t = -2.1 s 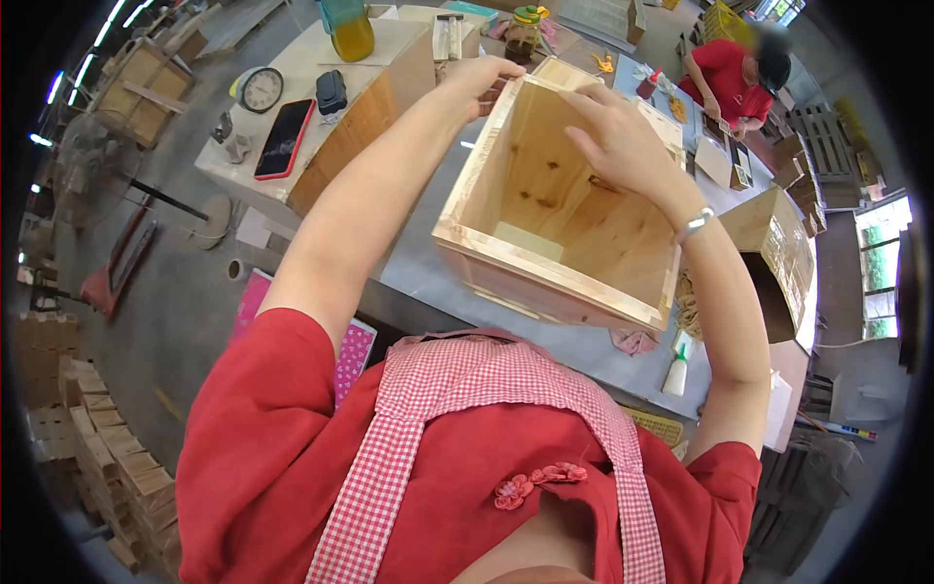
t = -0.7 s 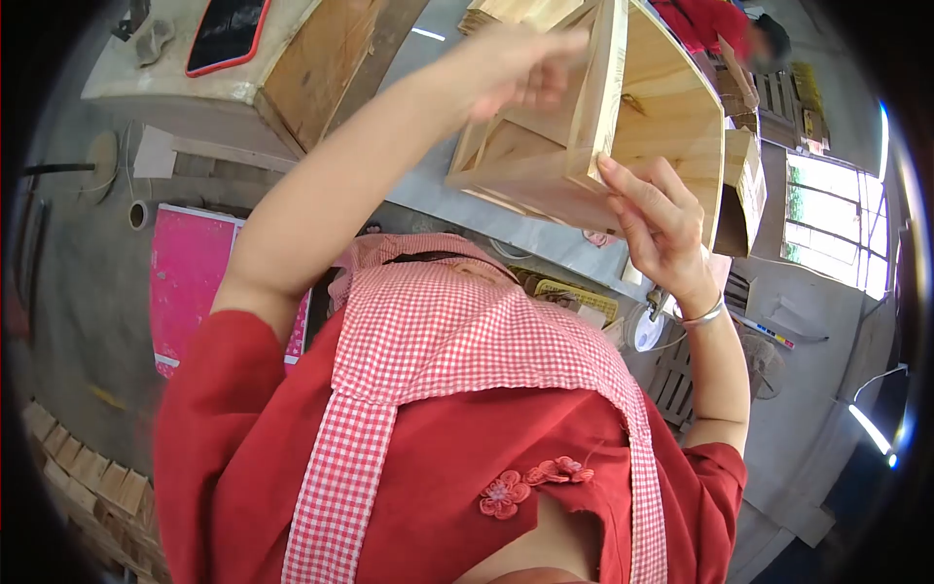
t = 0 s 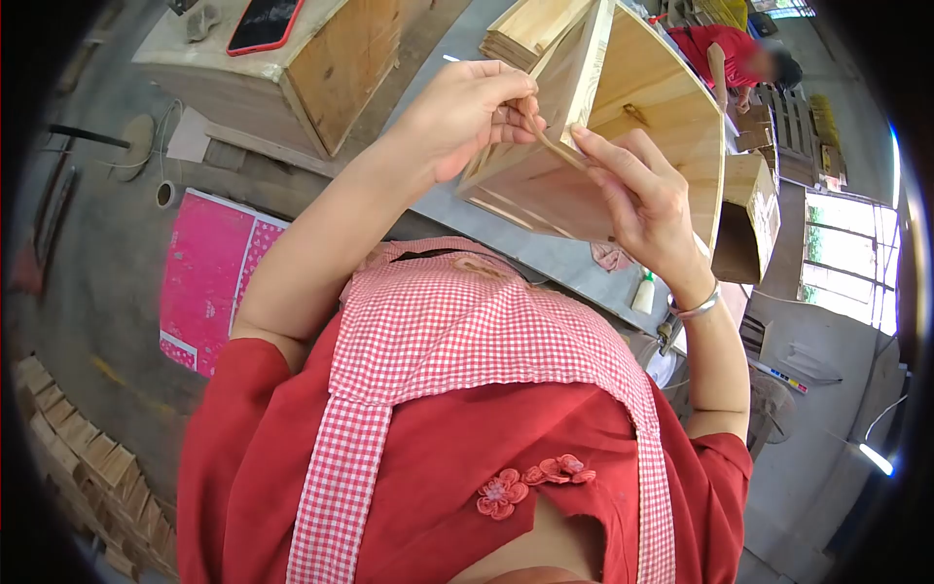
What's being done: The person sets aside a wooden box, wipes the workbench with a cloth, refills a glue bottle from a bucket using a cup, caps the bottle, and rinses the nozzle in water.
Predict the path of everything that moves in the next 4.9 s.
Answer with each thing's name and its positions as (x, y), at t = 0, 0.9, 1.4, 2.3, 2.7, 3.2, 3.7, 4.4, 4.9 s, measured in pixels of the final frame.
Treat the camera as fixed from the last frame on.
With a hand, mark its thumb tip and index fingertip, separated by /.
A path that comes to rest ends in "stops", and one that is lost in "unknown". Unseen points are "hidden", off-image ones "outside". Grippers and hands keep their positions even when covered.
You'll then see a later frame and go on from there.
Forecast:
open wooden box: (601, 131) (587, 126) (605, 135) (210, 404) (138, 314) (151, 243) (183, 226) stops
pink cloth: (610, 255) (610, 255) (610, 255) (610, 255) (610, 255) (610, 255) (611, 253) (605, 208) (624, 218)
left hand: (532, 81)/(537, 98) outside (632, 83)/(579, 68) (226, 445)/(214, 418) (152, 371)/(147, 360) (126, 293)/(133, 289) (194, 320)/(217, 319) (614, 176)/(633, 208) (649, 190)/(646, 207)
right hand: (599, 177)/(578, 135) (724, 127)/(721, 110) (720, 202)/(719, 175) (223, 319)/(179, 275) (356, 214)/(355, 204) (493, 262)/(496, 264) (613, 262)/(631, 255) (628, 215)/(632, 204) (647, 227)/(649, 223)

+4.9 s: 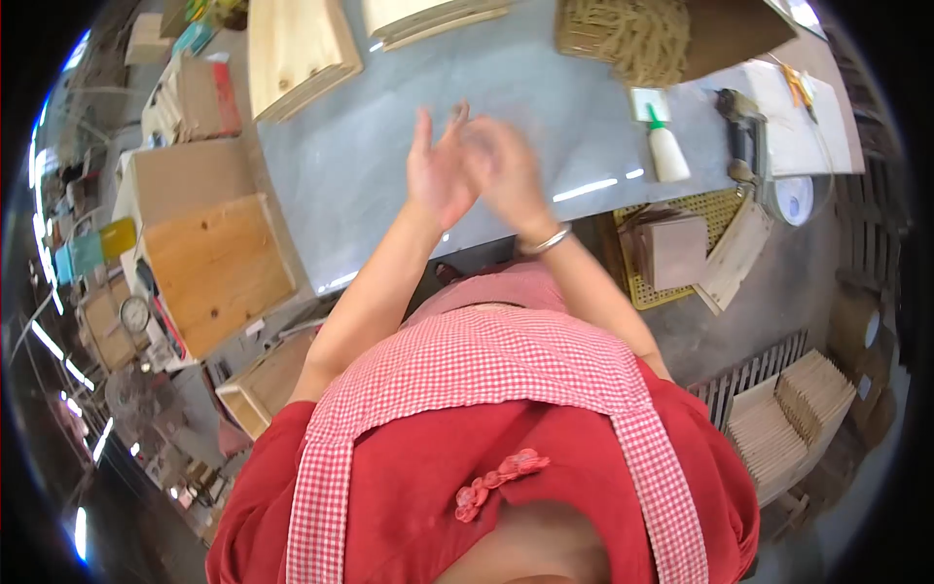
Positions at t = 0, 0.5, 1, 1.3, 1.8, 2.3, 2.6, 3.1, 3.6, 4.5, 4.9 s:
pink cloth: (470, 143) (576, 149) (576, 149) (557, 143) (460, 136) (368, 156) (441, 60) (420, 212) (377, 252) (523, 159) (523, 159)
white plastic glue bottle: (667, 153) (664, 151) (500, 207) (440, 234) (390, 257) (360, 308) (366, 316) (351, 313) (325, 299) (382, 249) (403, 266)
green nozzle cap: (654, 120) (654, 118) (480, 160) (447, 193) (397, 237) (349, 288) (351, 297) (338, 297) (312, 290) (404, 236) (420, 265)
left hand: (415, 113)/(475, 104) (468, 176)/(477, 170) (516, 191)/(509, 176) (463, 225)/(448, 218) (399, 265)/(382, 246) (369, 297)/(355, 294) (372, 303)/(358, 299) (357, 300)/(343, 298) (331, 292)/(314, 278) (379, 262)/(357, 245) (386, 315)/(392, 282)
right hand: (489, 136)/(494, 120) (633, 134)/(657, 124) (521, 207)/(525, 167) (549, 157)/(551, 139) (451, 120)/(454, 121) (390, 164)/(363, 149) (429, 82)/(414, 65) (438, 230)/(410, 216) (401, 271)/(376, 264) (351, 248)/(390, 262) (361, 276)/(398, 290)

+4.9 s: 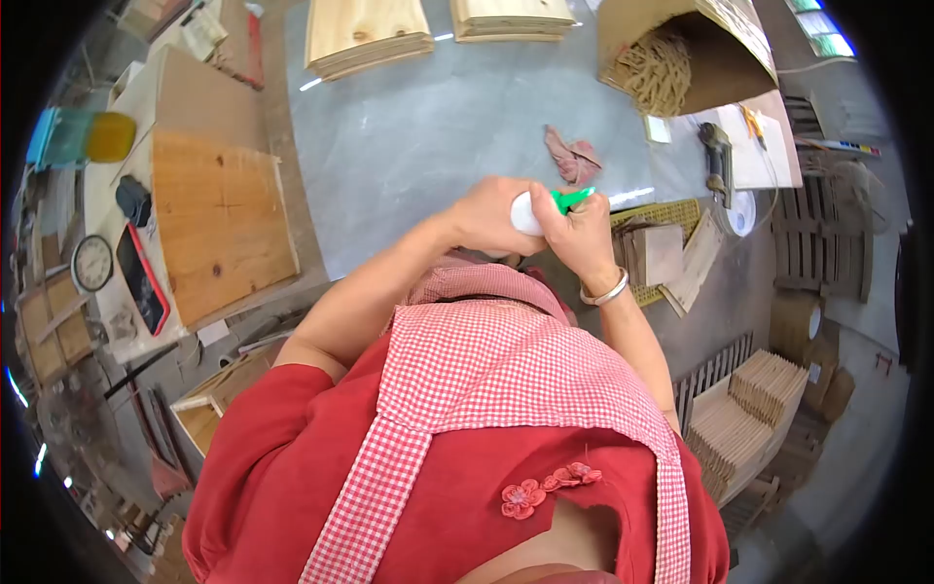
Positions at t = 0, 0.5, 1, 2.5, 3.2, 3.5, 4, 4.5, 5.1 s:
white plastic glue bottle: (518, 213) (555, 223) (560, 198) (721, 328) (763, 361) (793, 336) (794, 306) (807, 314) (787, 271)
green nozzle cap: (569, 199) (620, 205) (579, 151) (589, 170) stops
left hand: (537, 244)/(538, 214) (566, 209)/(584, 224) (585, 206)/(564, 190) (718, 346)/(724, 326) (762, 374)/(765, 357) (794, 348)/(794, 333) (798, 310)/(793, 303) (810, 312)/(806, 306) (790, 270)/(786, 263)
right hand: (531, 194)/(551, 219) (592, 195)/(601, 199) (572, 168)/(587, 148) (622, 436)/(614, 438) (771, 383)/(770, 380) (794, 368)/(793, 365) (799, 323)/(796, 321) (801, 277)/(800, 275) (767, 250)/(767, 241)

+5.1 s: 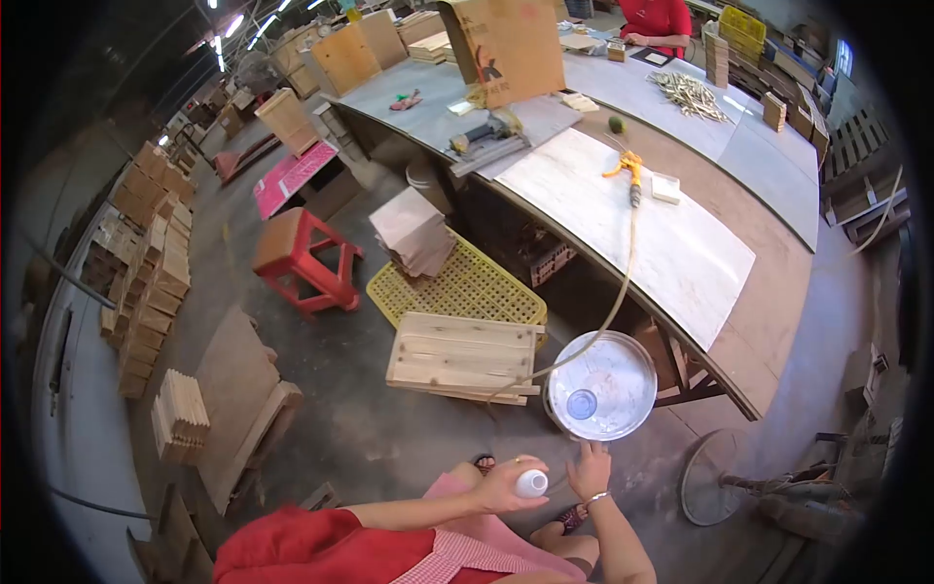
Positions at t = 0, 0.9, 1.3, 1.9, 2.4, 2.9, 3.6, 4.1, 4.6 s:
white plastic glue bottle: (530, 483) (581, 377) (563, 385) (578, 391) (581, 387) (562, 375) (554, 373) stops
round white bucket lid: (601, 385) (605, 396) (613, 396) (656, 440) (647, 428) (626, 427) stops
glue-coated cup with blue handle: hidden hidden hidden (597, 425) (597, 425) (587, 419) (591, 419) (594, 398) (591, 380)
left hand: (545, 499)/(547, 469) (596, 387)/(587, 366) (580, 398)/(572, 372) (593, 401)/(587, 379) (591, 403)/(585, 374) (573, 386)/(570, 367) (566, 383)/(562, 363) stops
right hand: (568, 463)/(580, 444) (572, 437)/(581, 433) (607, 427)/(608, 426) (671, 445)/(677, 442) (660, 409)/(668, 402) (603, 430)/(609, 427) (615, 425)/(615, 421) (612, 407)/(615, 407) (604, 382)/(607, 385)

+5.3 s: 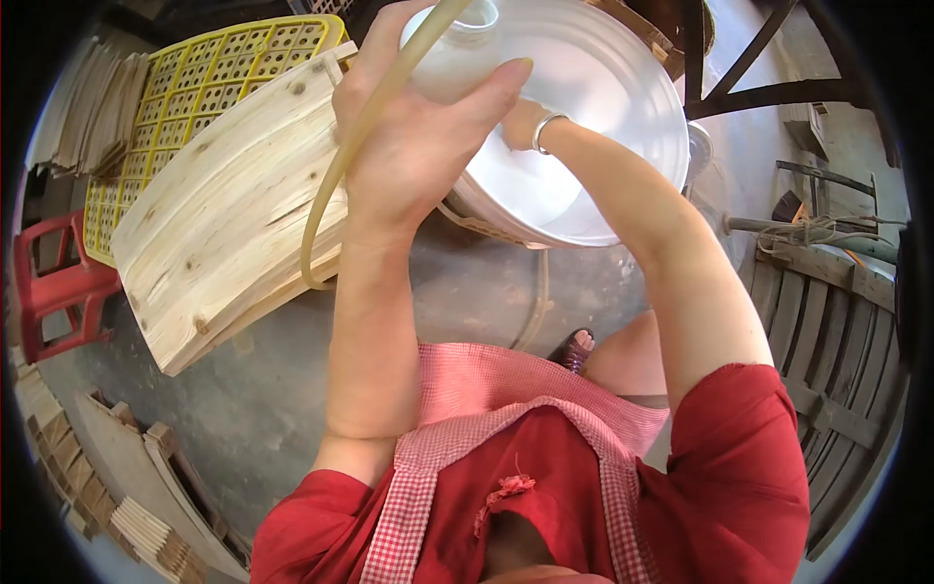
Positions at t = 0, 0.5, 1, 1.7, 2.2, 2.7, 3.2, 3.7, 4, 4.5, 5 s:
white plastic glue bottle: (450, 51) (456, 92) (480, 60) (531, 86) (536, 90) stops
glue-coated cup with blue handle: (510, 129) (503, 137) (612, 81) (675, 63) (667, 49) (686, 39) (694, 35) (696, 51) (700, 54) (688, 31) (691, 21)
left hand: (528, 72)/(473, 40) (535, 78)/(466, 24) (567, 97)/(506, 45) (566, 125)/(531, 67) (554, 132)/(518, 78) (542, 130)/(527, 74) (530, 124)/(528, 77) (509, 102)/(524, 67) (505, 102)/(522, 70) (527, 107)/(530, 74) (541, 130)/(530, 81)
right hand: (513, 134)/(508, 127) (525, 128)/(541, 138) (665, 93)/(659, 112) (740, 78)/(727, 94) (740, 58)/(730, 72) (761, 53)/(753, 70) (770, 55)/(759, 67) (771, 71)/(756, 84) (774, 75)/(757, 87) (770, 53)/(754, 63) (777, 49)/(758, 50)

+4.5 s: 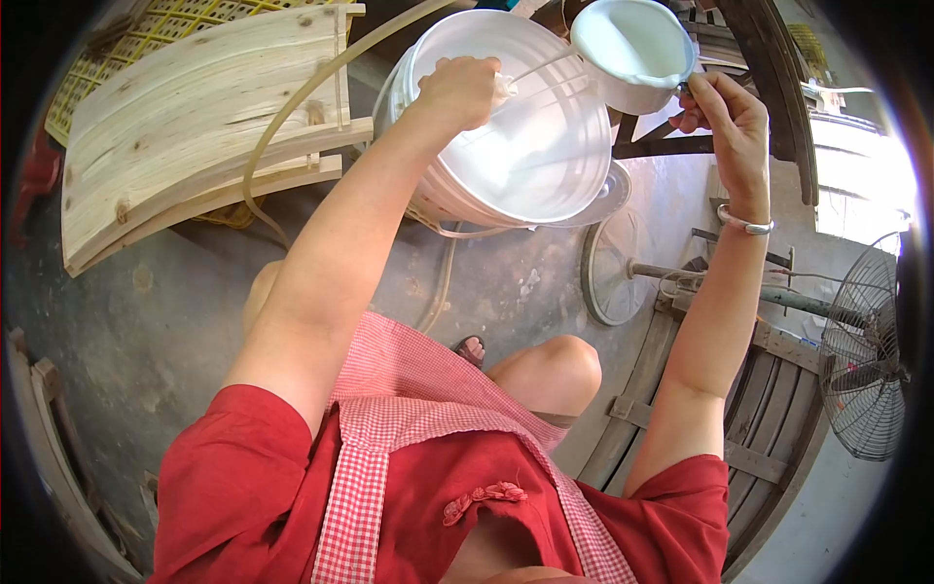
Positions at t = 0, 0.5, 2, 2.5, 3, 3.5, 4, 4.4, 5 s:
glue-coated cup with blue handle: (632, 53) (637, 47) (657, 44) stops
left hand: (480, 102)/(493, 77) (486, 123)/(491, 83) (495, 130)/(493, 87) stops
right hand: (695, 80)/(680, 90) (701, 78)/(687, 81) (718, 79)/(705, 83) stops

